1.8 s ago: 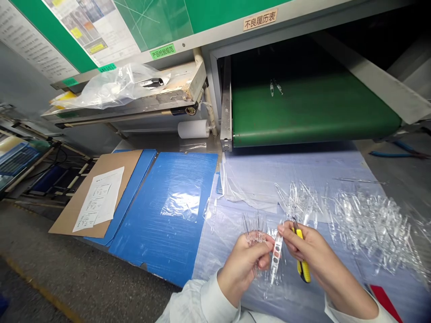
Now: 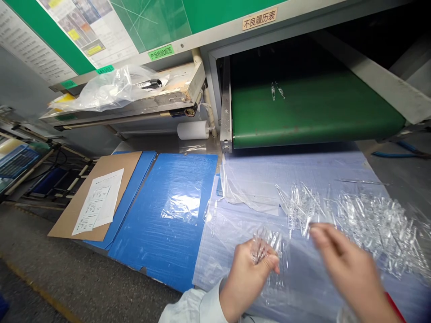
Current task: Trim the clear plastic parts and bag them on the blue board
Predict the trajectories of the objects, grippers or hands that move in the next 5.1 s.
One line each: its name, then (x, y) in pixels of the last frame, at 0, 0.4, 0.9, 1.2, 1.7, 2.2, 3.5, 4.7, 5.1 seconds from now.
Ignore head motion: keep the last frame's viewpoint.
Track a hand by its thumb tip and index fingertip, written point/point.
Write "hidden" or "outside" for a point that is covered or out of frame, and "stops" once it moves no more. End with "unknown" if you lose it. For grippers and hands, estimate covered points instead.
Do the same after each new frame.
yellow utility knife: (335, 249) (307, 242) (303, 267) (307, 268) (325, 247) (287, 246) (304, 268) (291, 251) (294, 244)
bunch of clear plastic parts: (259, 249) (259, 249) (255, 246) (256, 247) (256, 250) (248, 245) (255, 246) (262, 255) (256, 253)
left hand: (276, 253)/(276, 260) (281, 257)/(278, 256) (276, 251)/(275, 254) (276, 251)/(276, 256) (278, 258)/(277, 264) (258, 236)/(261, 238) (274, 247)/(273, 256) (282, 260)/(279, 265) (269, 247)/(275, 251)
right hand: (310, 234)/(303, 235) (281, 240)/(288, 235) (282, 255)/(281, 269) (279, 255)/(280, 269) (295, 237)/(296, 243) (275, 240)/(286, 250) (278, 255)/(278, 271) (275, 240)/(281, 250) (274, 236)/(277, 240)

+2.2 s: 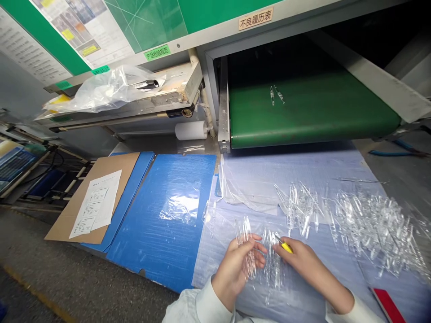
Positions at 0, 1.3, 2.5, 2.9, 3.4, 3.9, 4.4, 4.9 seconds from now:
yellow utility knife: (286, 247) (303, 269) (291, 252) (293, 244) (299, 257) (300, 261) stops
bunch of clear plastic parts: (247, 246) (255, 247) (261, 256) (255, 254) (257, 248) stops
left hand: (257, 237)/(260, 239) (273, 248)/(273, 257) (282, 261)/(279, 266) (268, 248)/(274, 252) (274, 247)/(273, 253) (276, 247)/(273, 254) (277, 250)/(273, 257) (275, 253)/(273, 267)
right hand: (275, 241)/(285, 251) (277, 256)/(278, 272) (274, 241)/(280, 250) (273, 237)/(276, 240) (270, 229)/(283, 244) (277, 250)/(283, 267) (277, 255)/(280, 274) (285, 249)/(283, 256)

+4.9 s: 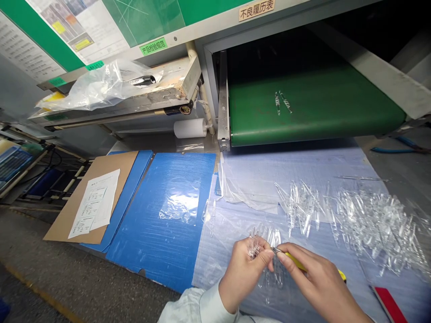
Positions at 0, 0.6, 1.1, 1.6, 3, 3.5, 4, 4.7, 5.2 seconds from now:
yellow utility knife: (303, 265) (292, 243) (297, 257) (300, 261) hidden (293, 240) (299, 253) (300, 261) (301, 267)
bunch of clear plastic parts: (255, 248) (250, 251) (255, 258) (258, 251) (264, 264) (249, 246) (262, 263) (255, 248) (256, 250)
left hand: (276, 254)/(274, 268) (266, 247)/(268, 244) (270, 247)/(279, 257) (279, 253)/(282, 261) (278, 260)/(277, 282) (269, 251)/(269, 248) (272, 249)/(288, 265) (281, 250)/(280, 256) (279, 252)/(278, 266)
right hand: (286, 249)/(284, 256) (276, 238)/(288, 247) (266, 233)/(275, 245) (269, 234)/(278, 248) (307, 233)/(303, 240) (275, 237)/(290, 248) (269, 228)/(281, 242) (280, 242)/(283, 257) (278, 256)/(286, 279)

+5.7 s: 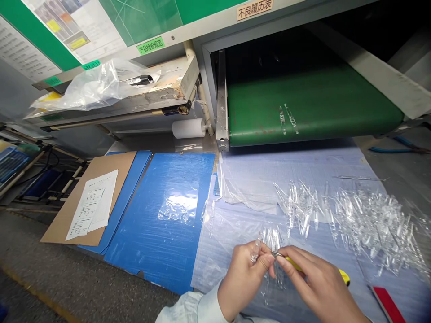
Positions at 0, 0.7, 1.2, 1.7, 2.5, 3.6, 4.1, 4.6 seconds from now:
yellow utility knife: (306, 268) (309, 158) (331, 238) (308, 274) (309, 261) (302, 251) (303, 257) (306, 259)
bunch of clear plastic parts: (255, 254) (256, 258) (260, 251) (252, 234) (262, 249) (252, 252) (259, 265) (263, 269)
clear plastic part: (292, 121) (300, 108) (314, 194) (280, 244) hidden hidden hidden hidden
left hand: (274, 255)/(274, 275) (269, 257)/(269, 272) (268, 252)/(271, 250) (275, 228)/(276, 228) (284, 248)/(283, 257) (273, 255)/(273, 248) (271, 246)/(290, 261) (279, 256)/(292, 271)
right hand: (278, 259)/(279, 267) (305, 127)/(288, 140) (319, 207)/(312, 223) (284, 259)/(281, 275) (285, 252)/(285, 263) (287, 243)/(302, 256) (270, 231)/(278, 244) (277, 228)/(283, 242)

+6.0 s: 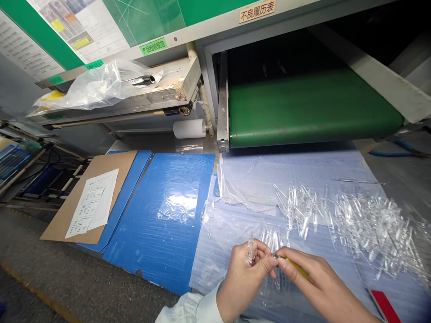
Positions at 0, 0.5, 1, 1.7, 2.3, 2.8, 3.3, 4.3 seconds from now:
yellow utility knife: (299, 268) (292, 253) (286, 240) (282, 256) (257, 166) (273, 209) (294, 236) (302, 255)
bunch of clear plastic parts: (251, 252) (253, 259) (252, 257) (244, 248) (207, 214) (228, 217) (257, 240) (253, 244)
clear plastic part: (254, 166) (254, 166) (254, 166) (254, 166) (250, 169) (254, 212) (273, 240) (276, 245)
left hand: (280, 259)/(274, 263) (275, 262)/(273, 270) (274, 259)/(272, 266) (262, 246)/(262, 256) (208, 217)/(210, 213) (242, 209)/(245, 210) (289, 250)/(269, 247) (276, 245)/(276, 251)
right hand: (275, 258)/(280, 279) (314, 230)/(308, 239) (267, 238)/(273, 232) (262, 250)/(267, 265) (250, 168)/(254, 167) (246, 194)/(253, 202) (269, 229)/(270, 233) (281, 247)/(281, 258)

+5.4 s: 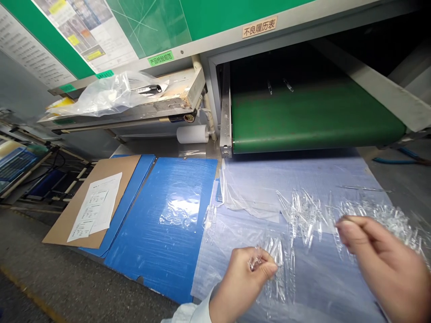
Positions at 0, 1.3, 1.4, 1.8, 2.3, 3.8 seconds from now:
yellow utility knife: hidden (295, 265) (295, 265) (303, 247) (293, 265) (277, 244)
bunch of clear plastic parts: (255, 263) (251, 254) (251, 254) (252, 259) (246, 255) (252, 258)
left hand: (276, 265)/(277, 274) (272, 253)/(272, 263) (272, 254)/(273, 266) (273, 264)/(275, 269) (269, 257)/(270, 259) (271, 254)/(281, 270)
right hand: (331, 227)/(323, 228) (273, 257)/(274, 269) (275, 256)/(275, 268) (281, 248)/(287, 238) (274, 258)/(276, 274) (254, 232)/(258, 243)

